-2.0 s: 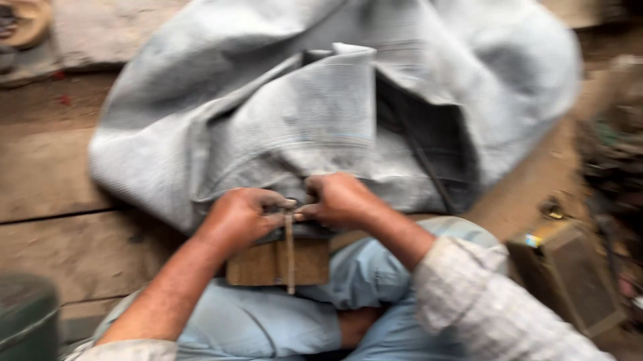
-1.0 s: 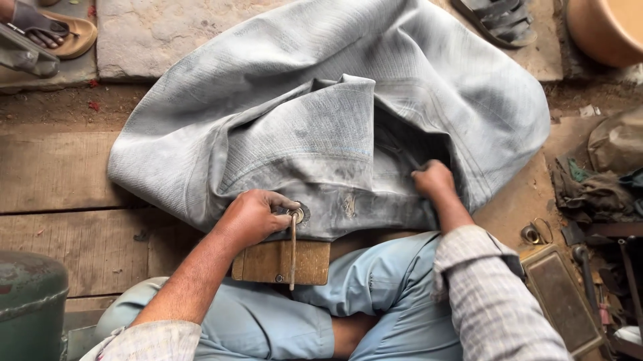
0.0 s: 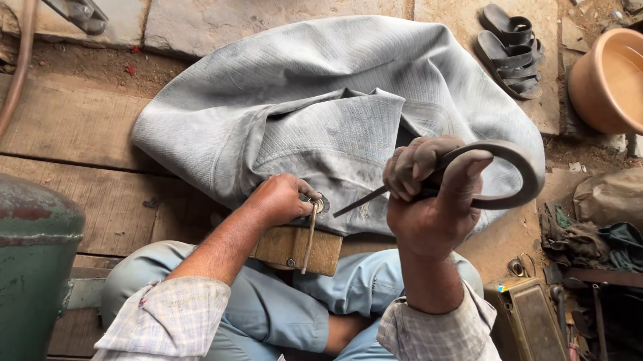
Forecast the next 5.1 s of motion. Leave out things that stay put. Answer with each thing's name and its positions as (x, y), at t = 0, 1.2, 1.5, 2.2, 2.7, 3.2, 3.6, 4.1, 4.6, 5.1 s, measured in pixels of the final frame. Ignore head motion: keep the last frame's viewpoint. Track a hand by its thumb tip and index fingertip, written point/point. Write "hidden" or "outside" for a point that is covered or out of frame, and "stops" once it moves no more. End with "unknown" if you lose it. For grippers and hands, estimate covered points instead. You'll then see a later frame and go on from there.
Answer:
long metal tool with loop handle: (427, 180) (410, 169) (409, 170) (436, 229) (444, 239) (431, 278) (393, 336) (391, 283) (348, 272) (343, 265)
small round metal washer: (318, 205) (317, 206) (316, 205) (313, 204) (316, 200) (304, 185) (294, 172) (292, 177) (292, 171) (294, 171)
left hand: (311, 212)/(318, 198) (314, 211)/(317, 199) (316, 212)/(317, 200) (313, 213)/(316, 204) (319, 217)/(321, 217) (275, 222)/(285, 218) (281, 161)/(298, 160) (286, 162)/(301, 168) (281, 164)/(294, 160) (284, 167)/(294, 158)
right hand: (492, 162)/(424, 172) (477, 158)/(418, 164) (472, 163)/(418, 166) (503, 231)/(458, 212) (483, 224)/(453, 217) (416, 291)/(416, 250) outside/(407, 334) (379, 337)/(395, 282) (367, 332)/(367, 299) (357, 321)/(356, 291)

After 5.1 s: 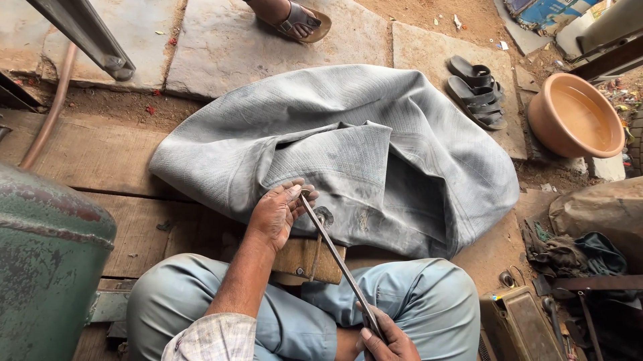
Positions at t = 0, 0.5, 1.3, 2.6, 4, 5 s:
long metal tool with loop handle: (349, 276) (350, 276) (342, 294) (343, 290) (349, 286) (331, 276)
small round metal washer: (302, 192) (306, 195) (310, 205) (314, 205) hidden hidden
left hand: (294, 187)/(301, 181) (300, 193)/(306, 184) (316, 186)/(312, 200) (323, 187)/(312, 203) (320, 178)/(327, 202) (324, 185)/(323, 196)
right hand: (365, 334)/(361, 307) (364, 322)/(369, 288) (364, 339)/(364, 299) (359, 353)/(344, 327) (372, 334)/(374, 298) (358, 310)/(359, 300)

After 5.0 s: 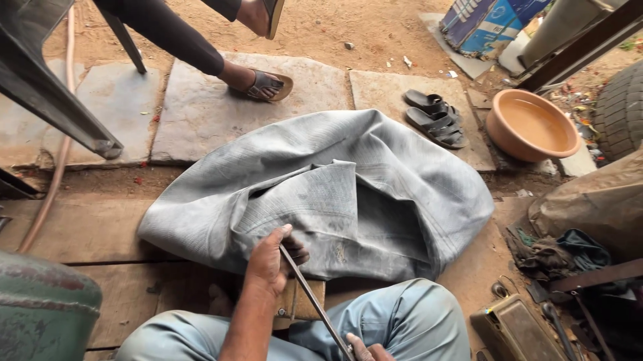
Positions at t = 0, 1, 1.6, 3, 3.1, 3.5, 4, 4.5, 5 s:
long metal tool with loop handle: (323, 316) (328, 325) (323, 317) hidden hidden (325, 326) (321, 319) (351, 301) (341, 295)
small round metal washer: hidden hidden hidden hidden hidden (288, 250) (288, 246) (337, 217) (300, 216)
dark green rag: (582, 249) (582, 249) (582, 249) (600, 207) (588, 191) (445, 179) (312, 215) (322, 214) (325, 223)
right hand: (356, 348)/(354, 337) outside/(343, 353) outside/(339, 338) outside outside (460, 144)/(458, 140) (326, 360)/(331, 318) (357, 350)/(351, 326) (367, 356)/(354, 311)

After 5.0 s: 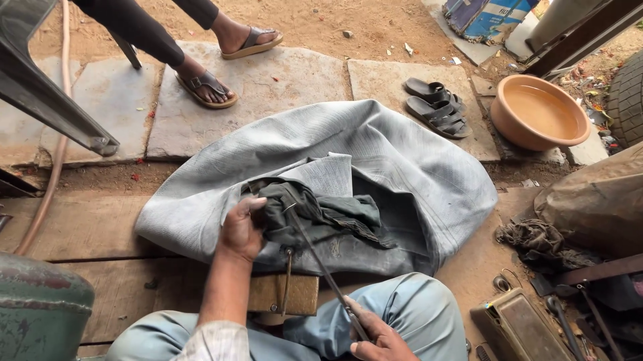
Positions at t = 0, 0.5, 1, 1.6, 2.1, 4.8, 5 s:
long metal tool with loop handle: (334, 287) (334, 290) (329, 292) (322, 291) (324, 303) (344, 274) (358, 276)
small round metal washer: (290, 207) hidden hidden (282, 211) hidden (301, 200) (312, 195)
dark green rag: (311, 214) (316, 226) (311, 226) (309, 219) (322, 226) (316, 217) (314, 216)
left hand: (263, 197)/(272, 189) (286, 203)/(284, 210) (271, 200)/(272, 207) (255, 208)/(271, 202) (288, 201)/(297, 207) (243, 184)/(283, 176) (233, 180)/(273, 172)
right hand: (359, 348)/(347, 302) (355, 343)/(351, 294) (351, 334)/(351, 303) (358, 335)/(342, 331) (353, 345)/(344, 334) (367, 350)/(359, 316) (373, 346)/(365, 312)

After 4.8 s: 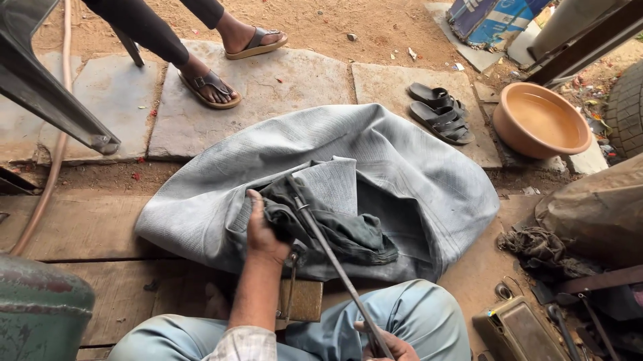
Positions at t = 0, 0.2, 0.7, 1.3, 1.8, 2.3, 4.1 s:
long metal tool with loop handle: (347, 283) (360, 285) (350, 293) (346, 308) (340, 310) (343, 307) (370, 293)
small round metal washer: (303, 207) (315, 202) (305, 211) hidden hidden hidden (264, 224)
dark green rag: (321, 225) (320, 224) (328, 225) (346, 234) (341, 239) (339, 240) (369, 256)
left hand: (248, 190)/(288, 182) (238, 186)/(278, 178) (261, 186)/(283, 199) (314, 208)/(315, 217) (306, 205)/(310, 210) (301, 204)/(303, 211) (246, 213)/(271, 213)
right hand: outside/(361, 326) (376, 358)/(368, 322) (368, 351)/(370, 314) (366, 351)/(369, 316) (367, 346)/(360, 321) (370, 349)/(368, 314) (403, 358)/(393, 338)

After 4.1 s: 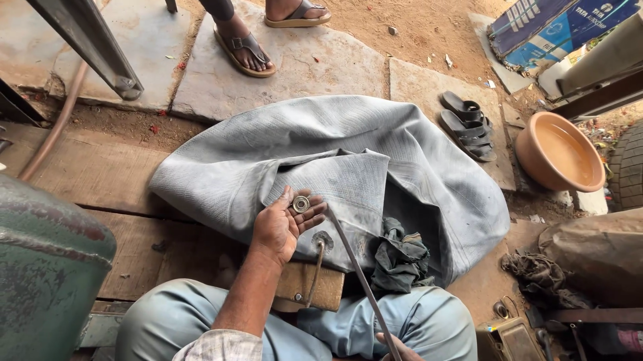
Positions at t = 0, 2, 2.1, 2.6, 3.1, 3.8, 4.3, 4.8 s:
long metal tool with loop handle: (367, 289) (354, 290) (353, 288) (348, 298) (352, 297) stops
small round metal washer: (300, 204) (305, 203) (306, 204) (301, 212) (307, 213) (312, 214) (321, 207) (320, 205)
left hand: (285, 189)/(308, 193) (304, 200)/(306, 186) (305, 200)/(307, 186) (305, 189)/(321, 211) (314, 198)/(323, 212) (314, 197)/(320, 214) (314, 197)/(339, 207) (311, 193)/(332, 211)
right hand: (388, 356)/(381, 335) (381, 357)/(378, 334) (384, 360)/(375, 338) (379, 349)/(384, 321) (381, 344)/(387, 319) (367, 356)/(377, 326) outside/(362, 333) outside/(357, 339)

